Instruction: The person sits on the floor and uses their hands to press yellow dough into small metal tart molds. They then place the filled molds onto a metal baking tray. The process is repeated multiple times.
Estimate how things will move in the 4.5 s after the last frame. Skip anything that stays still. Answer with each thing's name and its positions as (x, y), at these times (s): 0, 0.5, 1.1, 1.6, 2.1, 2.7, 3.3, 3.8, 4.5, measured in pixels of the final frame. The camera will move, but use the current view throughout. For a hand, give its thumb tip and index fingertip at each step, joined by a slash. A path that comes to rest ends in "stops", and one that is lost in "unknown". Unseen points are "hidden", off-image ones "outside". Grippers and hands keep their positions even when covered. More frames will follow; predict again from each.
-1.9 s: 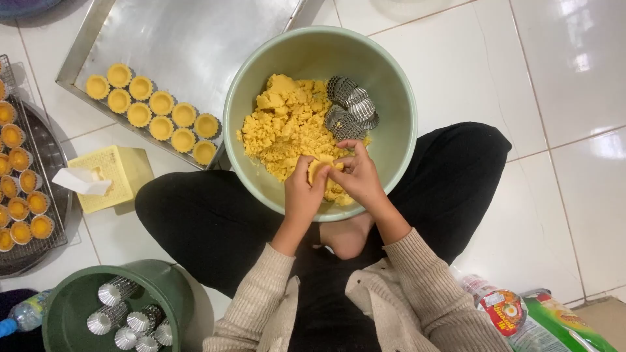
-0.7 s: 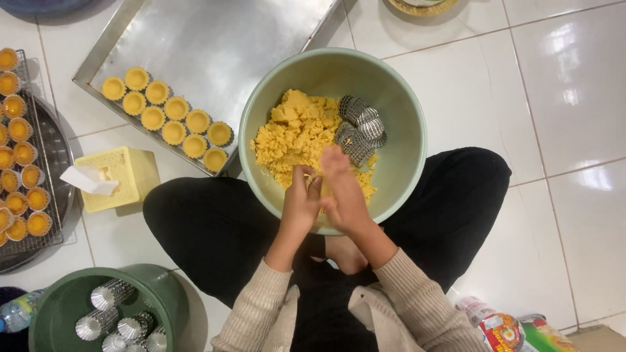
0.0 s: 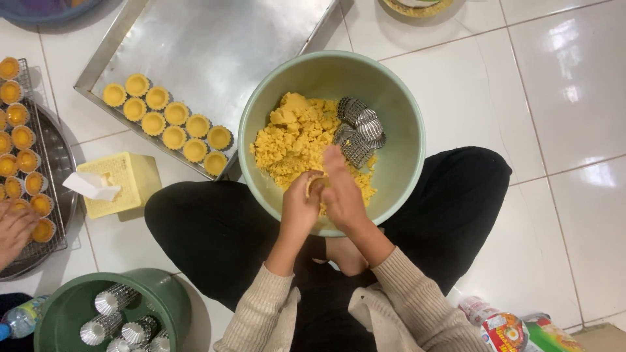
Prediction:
dough-lined fluted metal tart mold: (315, 187) (313, 185) (311, 182) (314, 183) (325, 196) (320, 162) (325, 170) stops
left hand: (321, 182)/(322, 174) (319, 183)/(317, 168) (315, 176)/(314, 173) (318, 177)/(317, 167) (295, 174)/(332, 193) (318, 158)/(318, 148) (319, 169)/(320, 160) (324, 173)/(317, 161) (317, 173)/(314, 163)
right hand: (323, 192)/(324, 151) (319, 209)/(305, 182) (321, 173)/(320, 145) (335, 170)/(330, 152) (336, 146)/(300, 157) (331, 170)/(339, 149) (329, 169)/(333, 153) (330, 169)/(333, 154) (325, 175)/(330, 155)

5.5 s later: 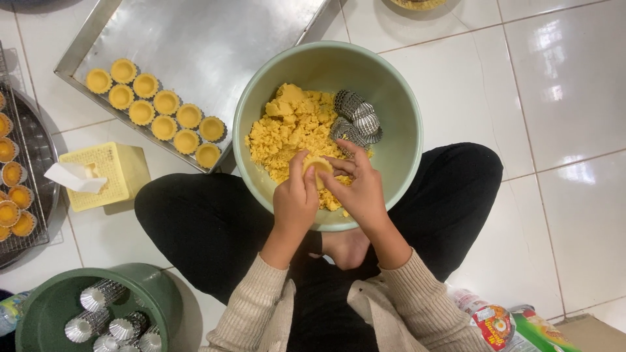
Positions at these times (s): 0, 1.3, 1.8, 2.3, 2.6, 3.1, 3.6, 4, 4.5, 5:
dough-lined fluted metal tart mold: (318, 171) (324, 182) (320, 178) (322, 179) (324, 183) (326, 182) stops
left hand: (311, 170)/(308, 153) (329, 176)/(328, 166) (325, 172)/(319, 163) (330, 174)/(326, 162) (331, 175)/(331, 165) (333, 175)/(327, 164) (339, 178)/(336, 163) stops
right hand: (321, 175)/(339, 139) (331, 169)/(329, 166) (332, 168)/(330, 161) (343, 161)/(338, 159) (332, 173)/(332, 166) (345, 171)/(341, 167) (347, 164)/(346, 159) (340, 172)/(338, 169) (339, 177)/(340, 168) (349, 173)/(345, 168)

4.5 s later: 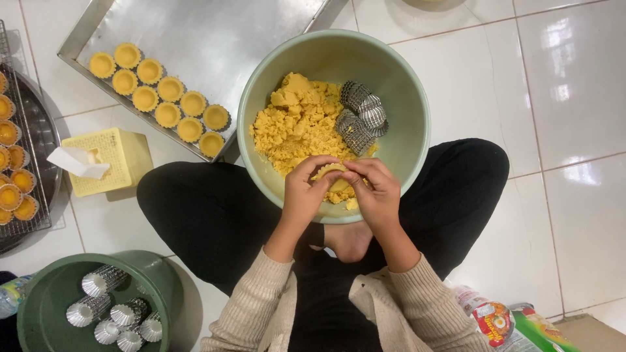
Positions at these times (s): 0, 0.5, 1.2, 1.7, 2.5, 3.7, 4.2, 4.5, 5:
dough-lined fluted metal tart mold: (332, 177) (333, 178) (332, 177) (335, 179) (335, 180) (278, 150) (102, 46) (114, 34) (112, 40)
left hand: (341, 170)/(336, 158) (342, 171)/(338, 158) (342, 171)/(337, 159) (346, 174)/(344, 160) (342, 174)/(330, 163) (299, 143)/(288, 148) (114, 37)/(91, 39) (127, 36)/(98, 22) (131, 29)/(102, 23)
right hand: (343, 170)/(345, 161) (354, 166)/(350, 161) (350, 169)/(349, 162) (364, 159)/(355, 161) (366, 160)/(356, 164) (327, 131)/(315, 139) (347, 205)/(356, 194) (354, 192)/(359, 197) (353, 195)/(360, 199)

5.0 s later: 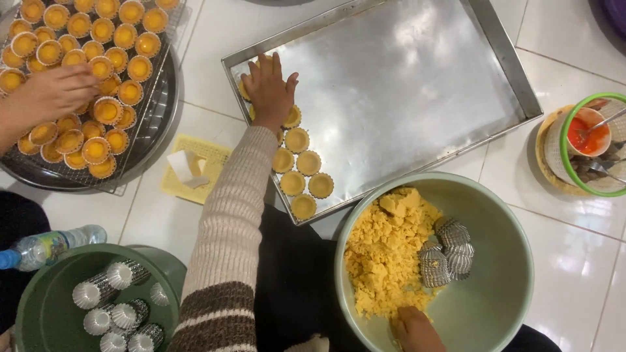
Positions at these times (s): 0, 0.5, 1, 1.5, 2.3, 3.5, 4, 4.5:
fluted metal tart mold: hidden hidden hidden (423, 252) (363, 253) (388, 281) (388, 279) hidden
left hand: (295, 73)/(274, 54) (469, 280)/(477, 263) (426, 293)/(431, 292) (416, 245)/(416, 250) (364, 243)/(372, 241) (377, 240)/(387, 267) (384, 248)/(386, 266) (380, 252)/(400, 276)
right hand: (394, 316)/(397, 321) (386, 328)/(390, 330) (397, 347)/outside (390, 329)/(390, 323) (397, 351)/outside (390, 327)/(395, 316) (397, 342)/(390, 338) (394, 313)/(389, 303)

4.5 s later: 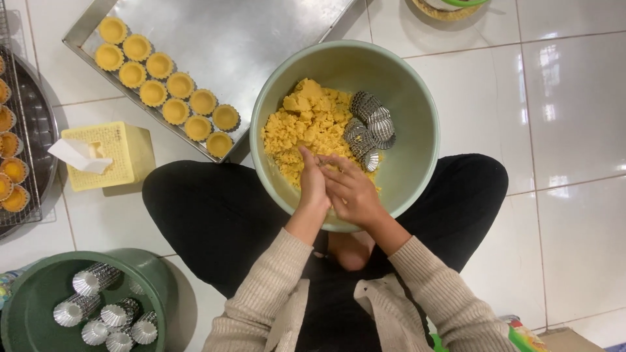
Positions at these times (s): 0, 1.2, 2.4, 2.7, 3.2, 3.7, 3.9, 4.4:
fluted metal tart mold: hidden (347, 171) (334, 174) stops
left hand: (300, 145)/(331, 160) (349, 178)/(342, 160) (338, 166)/(331, 173) (340, 169)/(331, 175) (338, 169)/(329, 172) (338, 173)/(329, 179) (341, 177)/(331, 180) (338, 179)/(333, 179)
right hand: (326, 186)/(316, 179) (344, 169)/(352, 159) (335, 183)/(340, 170) (342, 179)/(341, 170) (341, 174)/(340, 169) (342, 175)/(341, 174) (340, 178)/(341, 173) (343, 179)/(342, 182)

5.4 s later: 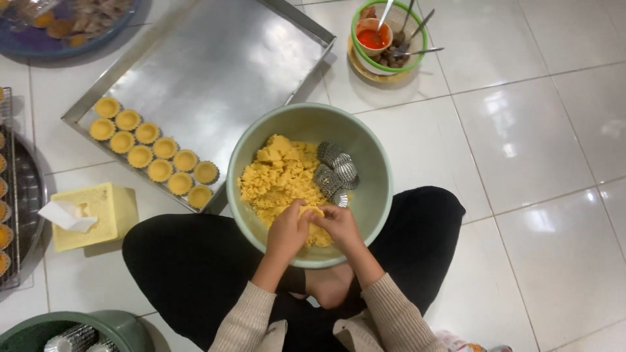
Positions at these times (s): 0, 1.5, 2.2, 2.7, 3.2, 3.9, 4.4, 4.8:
right hand: (311, 218)/(314, 211) (313, 210)/(322, 189) (313, 212)/(325, 184) (313, 213)/(323, 187) (311, 216)/(325, 186) (312, 215)/(321, 188) (306, 210)/(310, 182) (316, 203)/(321, 180)

